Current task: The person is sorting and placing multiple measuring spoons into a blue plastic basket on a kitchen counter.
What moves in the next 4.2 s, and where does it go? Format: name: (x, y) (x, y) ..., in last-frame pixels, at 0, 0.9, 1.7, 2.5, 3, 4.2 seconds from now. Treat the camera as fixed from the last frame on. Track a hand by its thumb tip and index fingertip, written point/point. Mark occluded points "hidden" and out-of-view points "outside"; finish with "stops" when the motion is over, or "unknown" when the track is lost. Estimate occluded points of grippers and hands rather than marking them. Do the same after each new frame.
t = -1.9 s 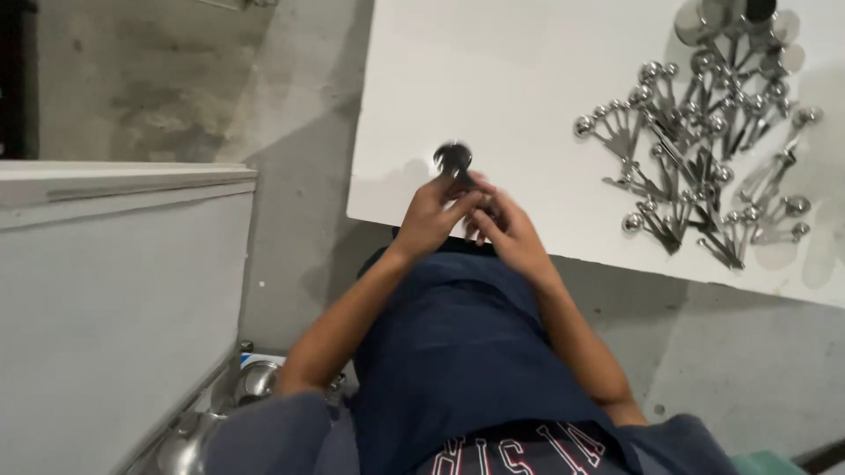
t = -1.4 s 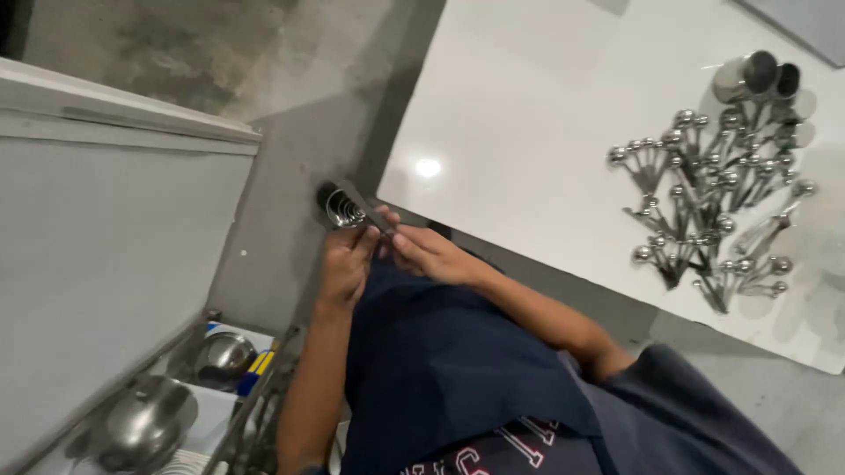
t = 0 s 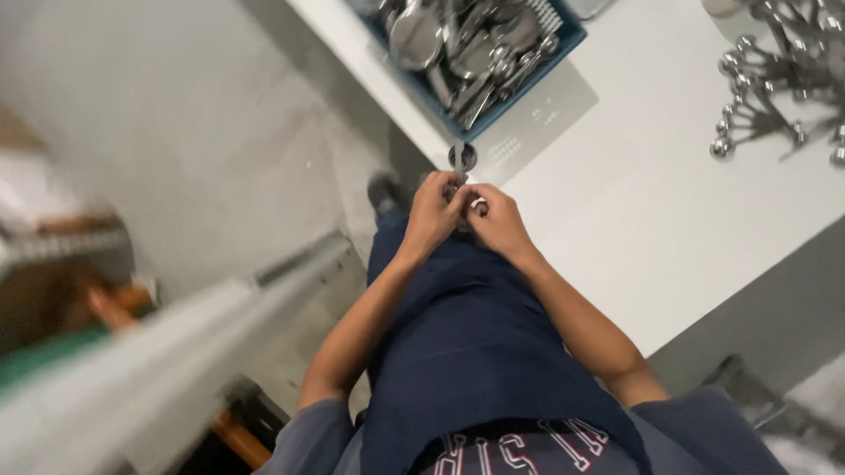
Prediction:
steel measuring spoon set: (461, 172) (514, 65) (518, 55) (482, 84) (515, 82) hidden
left hand: (468, 187)/(461, 179) (501, 91)/(493, 73) (510, 79)/(510, 59) (486, 68)/(498, 34) (512, 92)/(517, 76) outside
right hand: (469, 206)/(465, 189) (510, 91)/(524, 81) (522, 66)/(525, 63) (482, 116)/(485, 117) (531, 228)/(542, 221) outside

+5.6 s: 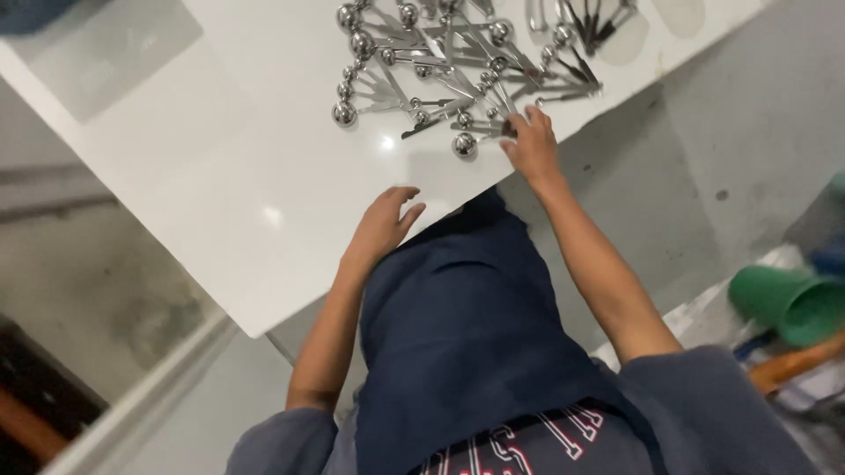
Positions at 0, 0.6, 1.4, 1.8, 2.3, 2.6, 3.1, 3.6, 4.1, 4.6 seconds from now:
steel measuring spoon set with leveler: (483, 136) (495, 114) (457, 112) (447, 129) (442, 114) (439, 125) (444, 116) (451, 105) (465, 99) (451, 116)
left hand: (421, 205)/(417, 192) (455, 173)/(444, 168) (459, 127)/(461, 114) (439, 121)/(448, 114) (445, 125)/(443, 98) (430, 119)/(433, 118) (432, 120)/(429, 98) (454, 108)/(448, 102) (424, 132)/(425, 125) (401, 123)/(425, 108)
right hand: (505, 138)/(510, 113) (520, 137)/(530, 123) (483, 140)/(462, 141) (474, 147)/(453, 134) (478, 131)/(474, 122) (482, 113)/(467, 116) (467, 119)/(448, 121) (469, 120)/(449, 131) (467, 111)/(453, 105) (461, 132)/(444, 139)

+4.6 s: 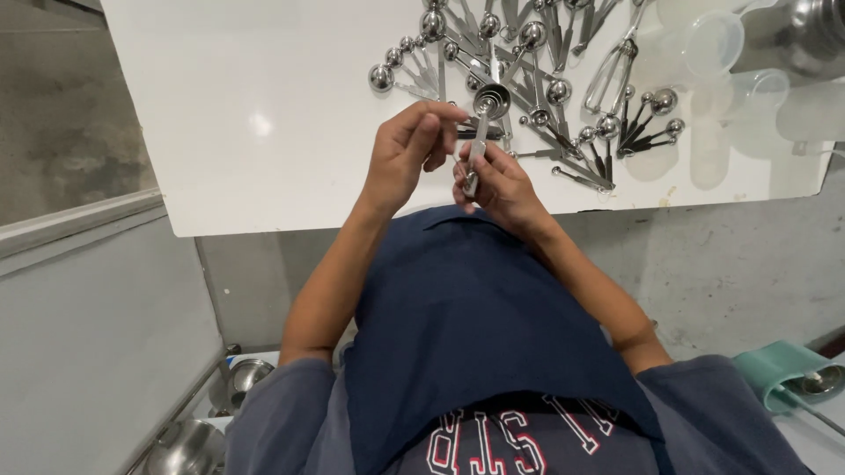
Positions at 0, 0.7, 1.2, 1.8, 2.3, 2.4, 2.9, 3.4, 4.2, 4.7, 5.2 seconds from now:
steel measuring spoon set with leveler: (481, 136) (444, 179) (251, 304) (38, 300) outside outside outside outside outside outside outside
left hand: (432, 117)/(462, 116) (439, 185)/(452, 182) (226, 351)/(244, 338) (39, 303)/(29, 288) outside outside outside outside outside outside outside
right hand: (481, 156)/(463, 153) (458, 202)/(435, 197) (280, 299)/(267, 289) (59, 310)/(56, 305) outside outside outside outside outside outside outside

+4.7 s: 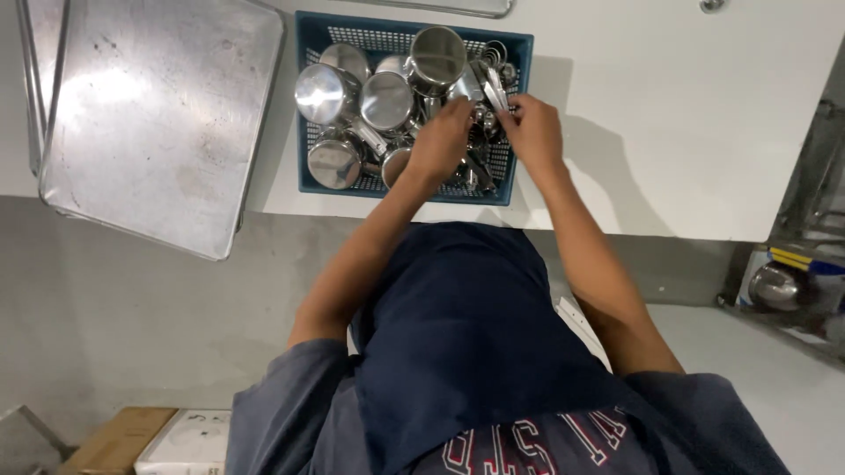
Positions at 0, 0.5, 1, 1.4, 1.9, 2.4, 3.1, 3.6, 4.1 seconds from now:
steel measuring spoon set with leveler: (496, 83) (498, 87) (509, 182) (497, 185) (503, 189) (500, 175) (493, 179) (479, 161) (479, 161)
left hand: (466, 121)/(471, 105) (487, 86)/(487, 65) (503, 170)/(494, 164) (486, 183)/(494, 167) (489, 179)/(501, 161) (463, 178)/(460, 174) (432, 191)/(426, 148) (350, 118)/(294, 73) (340, 127)/(338, 59)
right hand: (501, 113)/(508, 104) (502, 118)/(506, 108) (508, 214)/(516, 206) (494, 208)/(503, 187) (504, 212)/(511, 198) (503, 202)/(508, 185) (489, 203)/(506, 183) (467, 159)/(477, 136) (417, 135)/(423, 111)

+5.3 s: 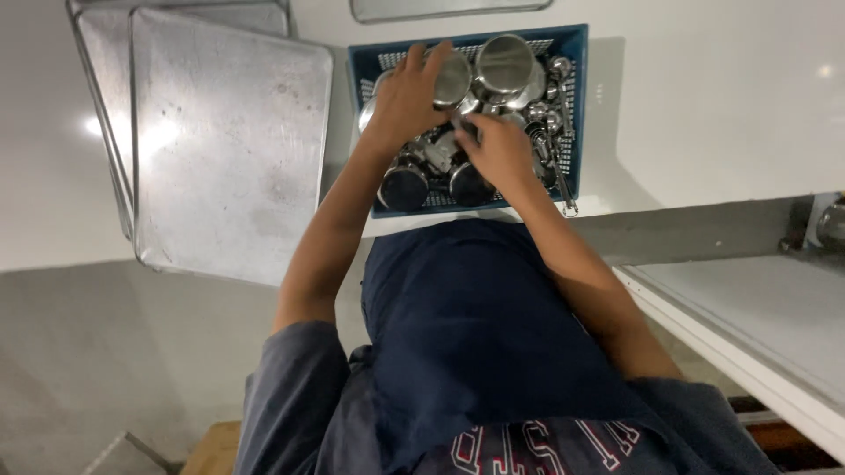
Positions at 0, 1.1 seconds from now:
steel measuring cup with long handle: (448, 78) (504, 94)
left hand: (452, 116)/(443, 40) (579, 178)/(575, 144)
right hand: (456, 139)/(468, 126) (753, 275)/(747, 255)

